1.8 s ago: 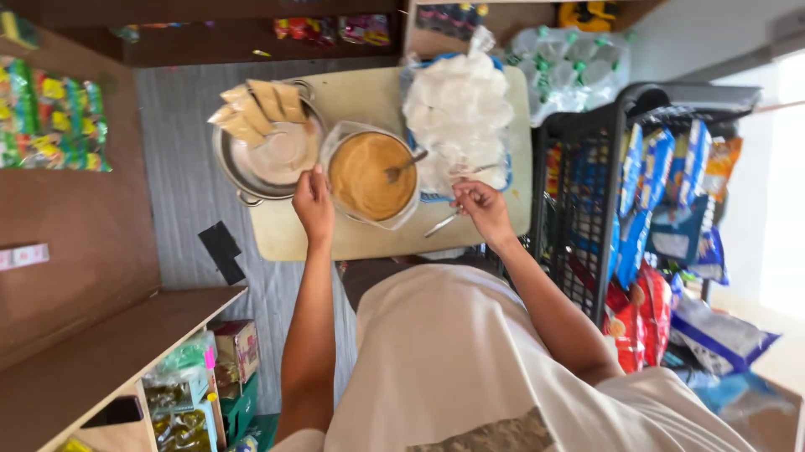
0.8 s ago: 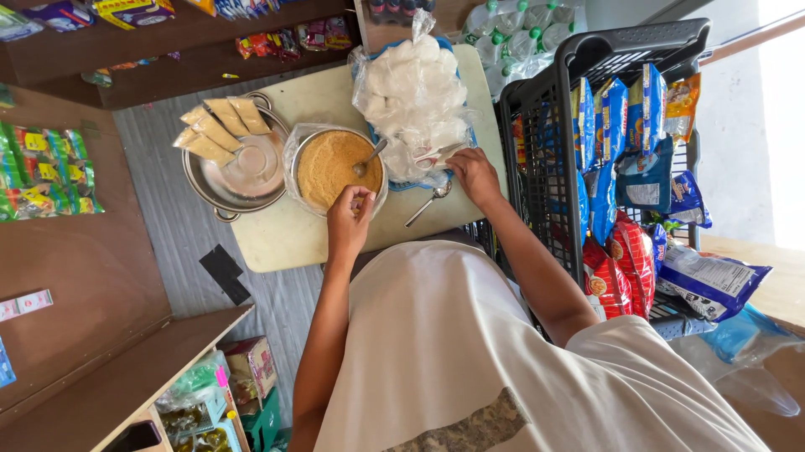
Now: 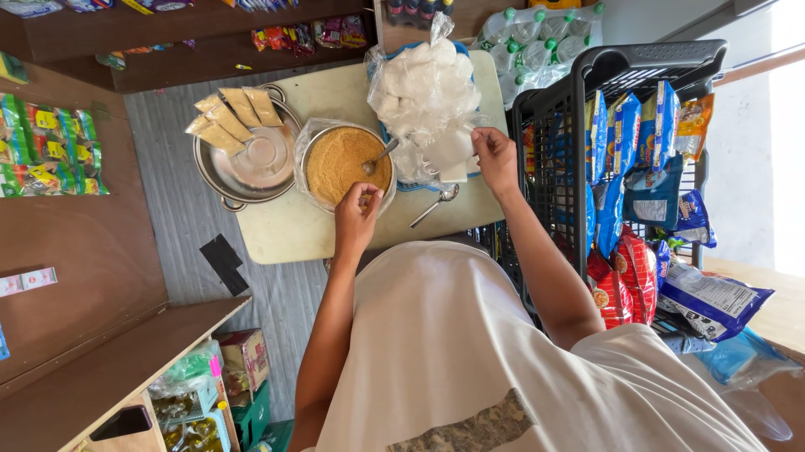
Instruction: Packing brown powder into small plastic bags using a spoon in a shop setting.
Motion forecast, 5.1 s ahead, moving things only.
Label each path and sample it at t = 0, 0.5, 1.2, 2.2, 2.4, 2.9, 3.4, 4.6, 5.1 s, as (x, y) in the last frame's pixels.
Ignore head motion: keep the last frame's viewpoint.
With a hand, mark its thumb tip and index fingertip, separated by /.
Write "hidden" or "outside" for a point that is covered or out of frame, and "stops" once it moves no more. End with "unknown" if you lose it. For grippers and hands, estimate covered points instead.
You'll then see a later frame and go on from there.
small clear plastic bag: (453, 151) (433, 162) (427, 156) (377, 154) (360, 161) (366, 175) (334, 208) (358, 208) (334, 223)
bunch of folded empty plastic bags: (454, 148) (435, 157) (435, 148) (439, 134) (437, 150) (418, 148) stops
left hand: (380, 191)/(375, 191) (440, 181)/(419, 131) (439, 172)/(419, 143) (386, 169)/(384, 168) (364, 178)/(366, 175) (361, 190)/(364, 186) (280, 209)/(267, 210) (355, 230)/(349, 217) (356, 229)/(339, 210)
right hand: (473, 134)/(471, 136) (459, 144)/(451, 145) (443, 156)/(436, 149) (451, 145)/(451, 138) (440, 166)/(439, 154) (392, 193)/(388, 182) (392, 182)/(401, 188) (362, 211)/(367, 203) (345, 221)/(342, 211)

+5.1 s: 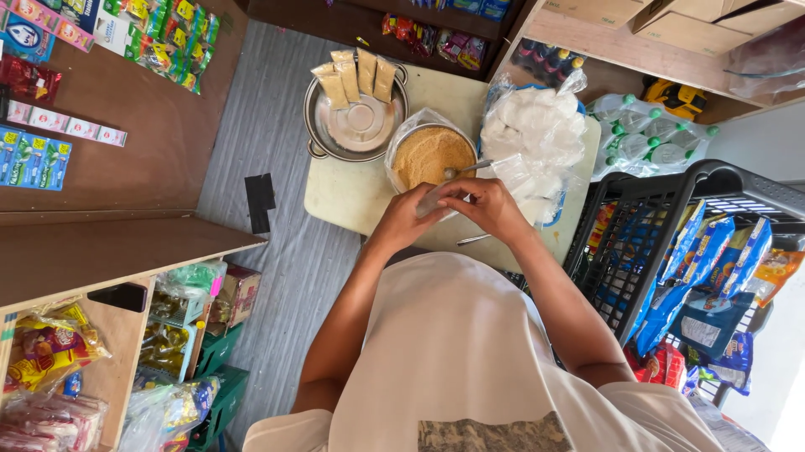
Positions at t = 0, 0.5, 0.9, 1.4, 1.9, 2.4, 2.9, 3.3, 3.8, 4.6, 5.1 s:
metal scooping spoon: (464, 169) (460, 170) (457, 172) (440, 169) (459, 157) (448, 164) (442, 161) (442, 139) (453, 161) (445, 164) (466, 164)
small clear plastic bag: (431, 201) (407, 190) (399, 193) (394, 193) (410, 170) (417, 173) (416, 175) (402, 179) (405, 182) (417, 179) (413, 180)
left hand: (449, 215)/(440, 192) (422, 197)/(408, 187) (416, 201)/(402, 188) (403, 197)/(393, 182) (406, 188)/(401, 164) (415, 180)/(414, 157) (424, 180)/(415, 164) (405, 188)/(395, 173) (411, 187)/(402, 174) (423, 190)/(414, 167) (421, 185)/(412, 169)
right hand: (444, 204)/(444, 194) (472, 170)/(470, 165) (477, 175)/(474, 169) (450, 167)/(443, 163) (475, 156)/(473, 152) (463, 162)/(459, 158) (460, 164)/(456, 159) (459, 137)/(455, 134) (471, 150)/(466, 154) (461, 158)/(457, 157) (479, 159)/(476, 156)

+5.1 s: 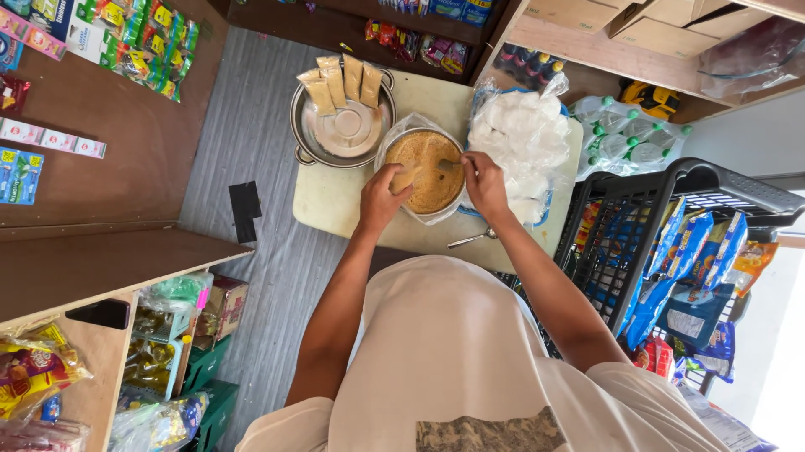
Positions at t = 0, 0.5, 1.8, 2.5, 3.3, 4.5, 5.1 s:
metal scooping spoon: (454, 163) (454, 178) (448, 152) (445, 185) (429, 178) (459, 183) (459, 157)
right hand: (468, 158)/(465, 155) (468, 169)/(464, 171) (477, 153)/(472, 151) (463, 174)/(458, 177) (444, 174)/(439, 170) (475, 172)/(470, 175) (494, 138)/(484, 141)

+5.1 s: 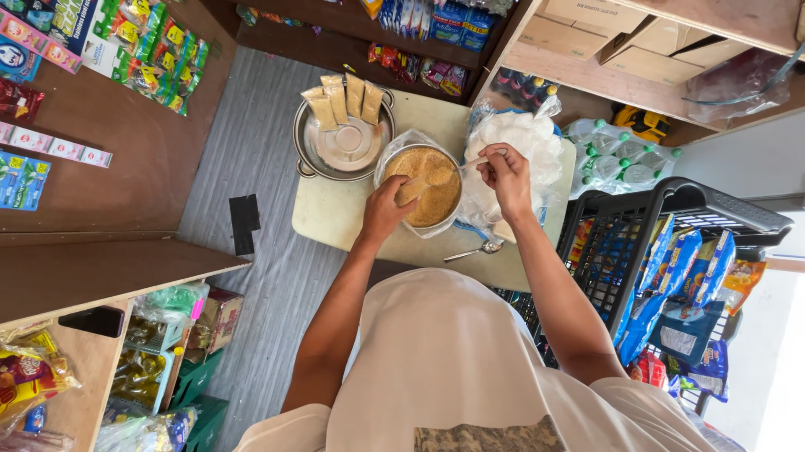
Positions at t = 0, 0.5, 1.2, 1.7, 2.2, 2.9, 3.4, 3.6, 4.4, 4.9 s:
metal scooping spoon: (458, 169) (430, 180) (440, 199) (460, 167) (423, 183) (436, 192) (460, 161) (442, 170) (438, 202) (462, 170)
right hand: (492, 151)/(483, 154) (446, 183)/(442, 178) (450, 190)/(448, 192) (497, 157)/(487, 155) (436, 187)/(432, 184) (442, 184)/(441, 186) (496, 146)/(486, 148) (470, 152)/(462, 154) (445, 196)/(444, 195) (492, 159)/(483, 161)

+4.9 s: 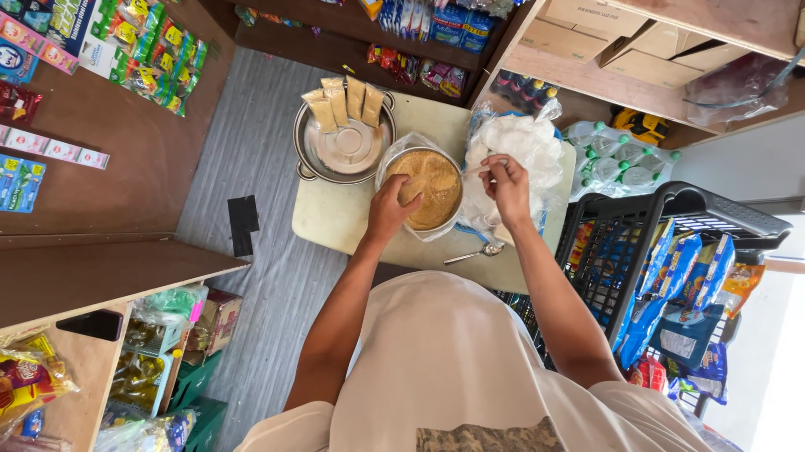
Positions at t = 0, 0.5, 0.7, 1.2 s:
metal scooping spoon: (463, 173) (424, 189) (445, 173) (448, 187)
small clear plastic bag: (411, 188) (415, 194) (412, 188) (388, 163)
left hand: (420, 195)/(408, 178) (425, 198)/(415, 179) (422, 195)/(411, 178) (383, 159)/(395, 155)
right hand: (493, 162)/(484, 165) (440, 188)/(436, 185) (470, 172)/(465, 170) (472, 178)/(466, 180)

